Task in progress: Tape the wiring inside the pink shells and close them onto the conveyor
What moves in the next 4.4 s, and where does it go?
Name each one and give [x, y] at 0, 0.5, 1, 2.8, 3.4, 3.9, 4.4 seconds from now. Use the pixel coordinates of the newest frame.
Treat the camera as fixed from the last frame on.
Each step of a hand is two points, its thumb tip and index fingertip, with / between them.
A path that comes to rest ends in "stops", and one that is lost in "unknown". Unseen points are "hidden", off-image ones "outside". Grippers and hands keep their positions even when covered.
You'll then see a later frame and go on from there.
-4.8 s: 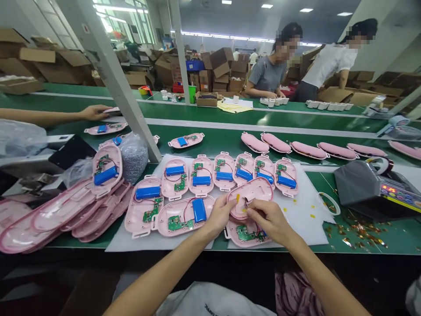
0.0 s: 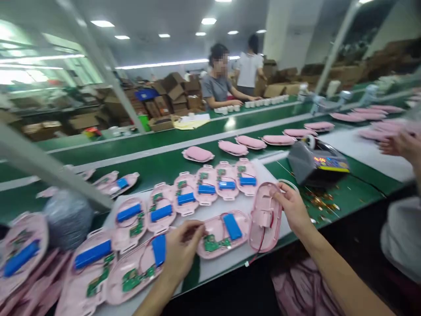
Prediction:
pink cover with wire: [265, 218] [217, 215] [217, 216] hidden [210, 228] [209, 228] [211, 235]
pink shell with battery and circuit board: [222, 234] [222, 245] stops
left hand: [204, 227]/[203, 226] [195, 230]/[199, 229] [196, 230]/[189, 223] unknown
right hand: [269, 193]/[270, 194] [233, 205]/[240, 201] [231, 206]/[238, 199] [314, 177]/[315, 179] [210, 220]/[213, 223] [208, 221]/[215, 217] [217, 223]/[218, 224]

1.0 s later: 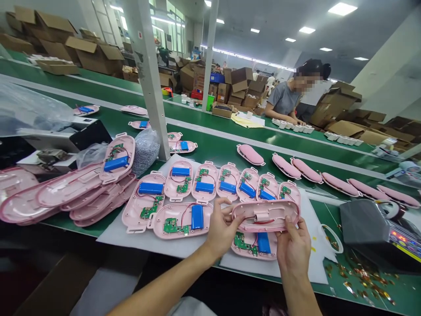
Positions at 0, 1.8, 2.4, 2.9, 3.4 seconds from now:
pink cover with wire: [265, 216] hidden [249, 221] [249, 221] [251, 228]
right hand: [285, 216]/[289, 213] [384, 243]/[381, 246] [252, 215]/[252, 219] [248, 213]/[257, 214] [261, 221]/[259, 223]

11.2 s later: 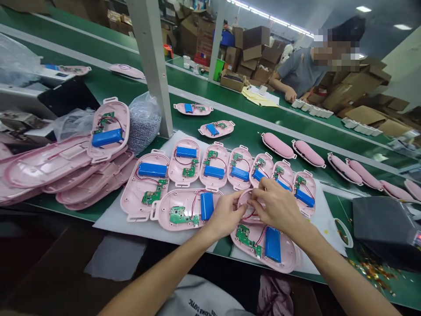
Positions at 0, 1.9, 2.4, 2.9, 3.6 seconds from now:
pink cover with wire: hidden hidden hidden outside [282, 212]
pink shell with battery and circuit board: [216, 129] hidden [252, 233] [255, 227] [257, 226]

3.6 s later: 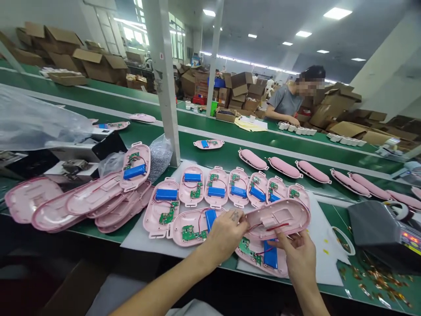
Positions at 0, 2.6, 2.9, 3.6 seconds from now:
pink cover with wire: [276, 219] hidden [259, 209] [262, 217]
right hand: [276, 230]/[282, 225] [406, 234]/[390, 236] [373, 237]/[367, 243] [259, 209]/[263, 210]

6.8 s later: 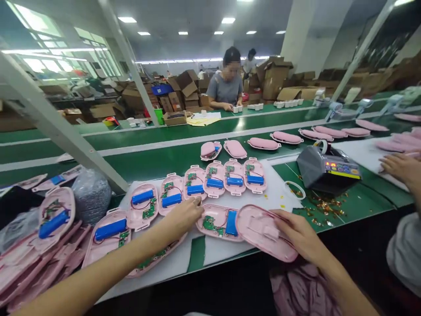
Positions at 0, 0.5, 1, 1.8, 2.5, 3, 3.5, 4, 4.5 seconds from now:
pink cover with wire: [266, 232] [226, 203] [219, 211] [218, 215] [212, 220] [211, 216] [210, 213] [211, 217] [214, 222]
left hand: [191, 214]/[202, 218] [198, 231]/[195, 232] [195, 224]/[199, 224] [203, 222]/[200, 223] [202, 220]/[201, 213] unknown
right hand: [279, 224]/[270, 218] [227, 208]/[233, 200] [215, 224]/[223, 209] [210, 231]/[221, 211] [206, 209]/[215, 211] [287, 177]/[285, 180] [328, 177]/[330, 181] [215, 208]/[218, 214] [209, 213]/[215, 211]

